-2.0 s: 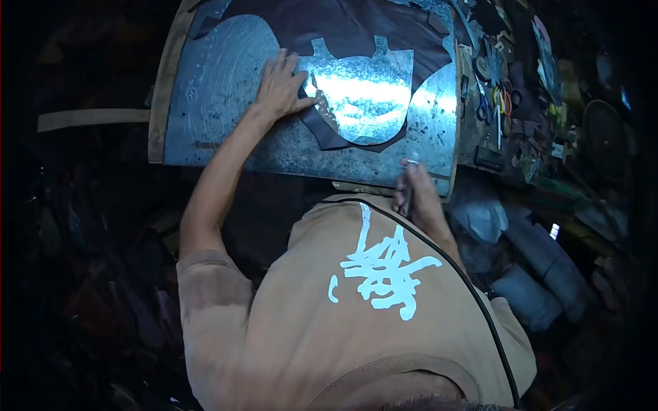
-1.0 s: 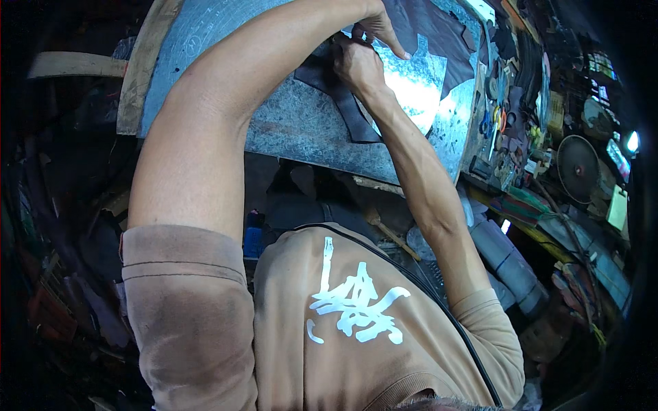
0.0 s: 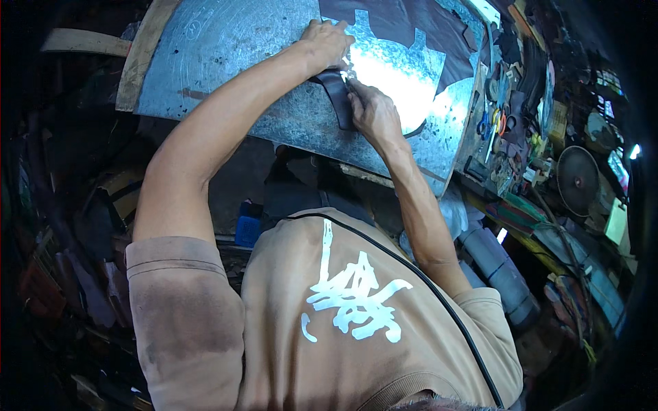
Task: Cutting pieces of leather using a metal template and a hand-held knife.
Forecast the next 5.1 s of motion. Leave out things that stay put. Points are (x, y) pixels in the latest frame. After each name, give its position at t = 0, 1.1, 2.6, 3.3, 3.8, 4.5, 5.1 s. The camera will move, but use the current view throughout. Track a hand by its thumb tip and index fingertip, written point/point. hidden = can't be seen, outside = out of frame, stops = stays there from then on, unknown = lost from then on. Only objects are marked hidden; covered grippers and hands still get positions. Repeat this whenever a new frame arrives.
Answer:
hand-held knife: (347, 82) (384, 134) (421, 120) (424, 60) (334, 21) (348, 26) (364, 30)
left hand: (342, 69)/(343, 44) (360, 112)/(367, 57) (375, 118)/(365, 64) (378, 83)/(377, 69) (357, 72)/(326, 32) (359, 74)/(331, 33) (358, 73)/(345, 32)
right hand: (354, 96)/(354, 84) (396, 144)/(387, 130) (430, 119)/(417, 115) (427, 65)/(424, 51) (341, 21)/(333, 14) (357, 28)/(347, 21) (372, 30)/(360, 24)

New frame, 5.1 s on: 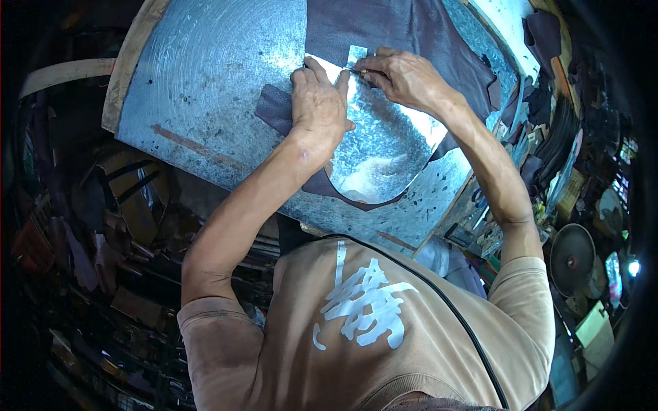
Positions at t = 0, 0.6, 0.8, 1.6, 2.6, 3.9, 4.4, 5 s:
hand-held knife: (361, 72) (355, 49) (351, 39) (366, 46) (361, 48) (375, 68) (371, 63) (368, 79)
left hand: (346, 121)/(340, 69) (348, 123)/(351, 64) (339, 123)/(345, 63) (345, 116)/(351, 52) (344, 115)/(350, 50) (349, 117)/(362, 62) unknown
right hand: (370, 74)/(359, 63) (366, 40)/(357, 45) (358, 31)/(347, 36) (379, 51)/(370, 40) (378, 52)/(367, 41) (375, 73)/(381, 62) (373, 72)/(379, 59) (371, 88)/(376, 75)

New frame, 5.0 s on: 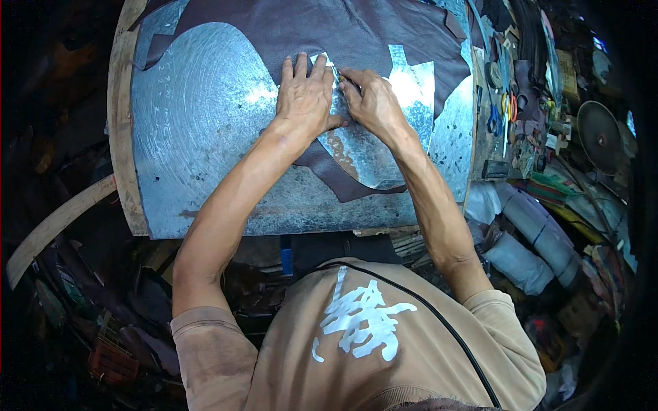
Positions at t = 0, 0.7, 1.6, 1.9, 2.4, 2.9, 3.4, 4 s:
hand-held knife: (341, 78) (355, 88) (363, 80) (364, 76) (378, 75) (382, 76) (394, 83) (394, 74)
left hand: (335, 117)/(328, 66) (343, 124)/(336, 99) (354, 129)/(347, 92) (351, 131)/(345, 92) (359, 127)/(363, 83) (357, 126)/(366, 81) (355, 132)/(369, 79) (358, 127)/(374, 76)
right hand: (348, 85)/(346, 71) (361, 89)/(356, 79) (371, 82)/(361, 74) (370, 76)/(357, 69) (382, 74)/(372, 66) (389, 75)/(378, 66) (402, 81)/(391, 72) (403, 72)/(393, 65)

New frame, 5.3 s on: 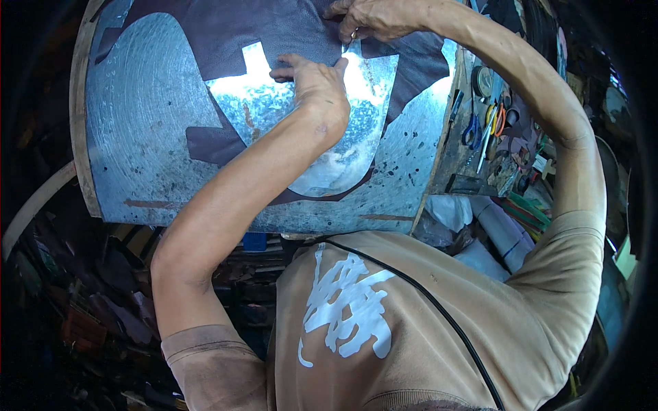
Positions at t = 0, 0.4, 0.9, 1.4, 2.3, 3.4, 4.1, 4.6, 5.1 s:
hand-held knife: (351, 38) (350, 23) (346, 12) (358, 9) (353, 30) (375, 34) (366, 51) (369, 70) (373, 62)
left hand: (306, 111)/(337, 57) (309, 117)/(340, 59) (305, 117)/(335, 59) (309, 90)/(333, 57) (335, 89)/(342, 40) (334, 91)/(340, 33) (336, 85)/(352, 41) (336, 84)/(351, 40) (343, 74)/(349, 57)
right hand: (363, 35)/(357, 34) (362, 20)/(347, 24) (356, 12)/(347, 15) (380, 21)/(367, 17) (367, 35)/(355, 23) (385, 37)/(374, 27) (368, 55)/(368, 46) (369, 73)/(371, 64) (383, 67)/(375, 55)

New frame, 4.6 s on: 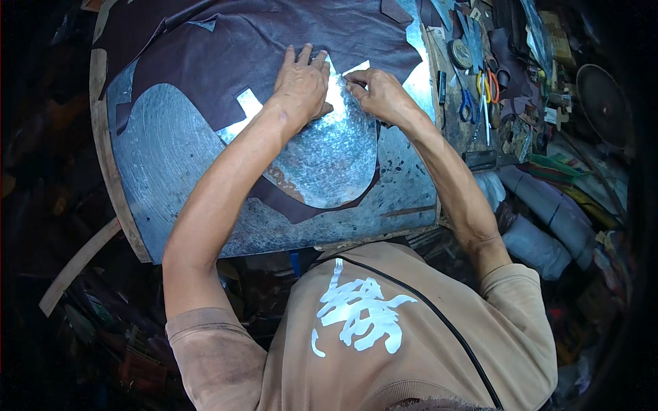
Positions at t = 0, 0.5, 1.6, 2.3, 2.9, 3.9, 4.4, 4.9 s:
hand-held knife: (350, 82) (352, 74) (362, 63) (377, 53) (376, 77) (371, 96) (361, 113) (364, 120)
left hand: (327, 103)/(325, 60) (328, 93)/(329, 76) (329, 95)/(349, 81) (332, 112)/(343, 84) (353, 116)/(364, 81) (348, 114)/(358, 80) (339, 116)/(346, 99) (342, 142)/(356, 104)
right hand: (349, 85)/(350, 76) (361, 75)/(352, 66) (372, 64)/(363, 59) (386, 60)/(376, 50) (376, 83)/(380, 70) (374, 98)/(373, 88) (362, 131)/(364, 116) (363, 137)/(371, 118)

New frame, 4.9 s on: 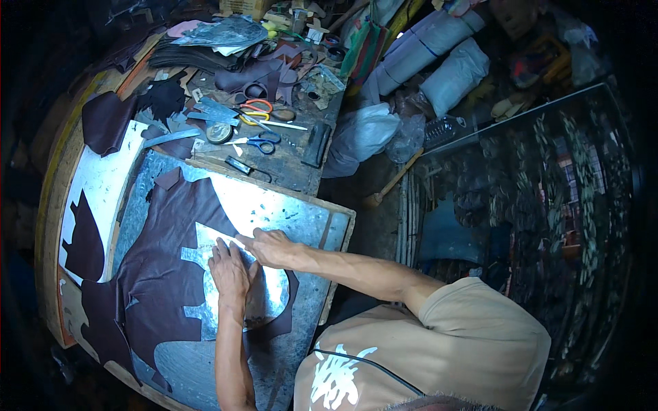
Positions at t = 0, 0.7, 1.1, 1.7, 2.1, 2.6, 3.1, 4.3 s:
hand-held knife: (241, 245) (247, 240) (262, 249) (280, 257) (295, 271) (300, 278) (277, 259) hidden
left hand: (254, 265)/(229, 243) (265, 263)/(249, 249) (270, 268)/(249, 249) (277, 270)/(264, 257) (279, 271)/(264, 259) (282, 271)/(269, 257) (276, 272)/(257, 255) (267, 255)/(240, 238)
right hand: (252, 252)/(242, 238) (254, 242)/(243, 233) (268, 249)/(259, 241) (285, 259)/(278, 248) (297, 274)/(294, 261) (299, 286)/(300, 274) (279, 263)/(277, 247) (220, 202)/(229, 205)

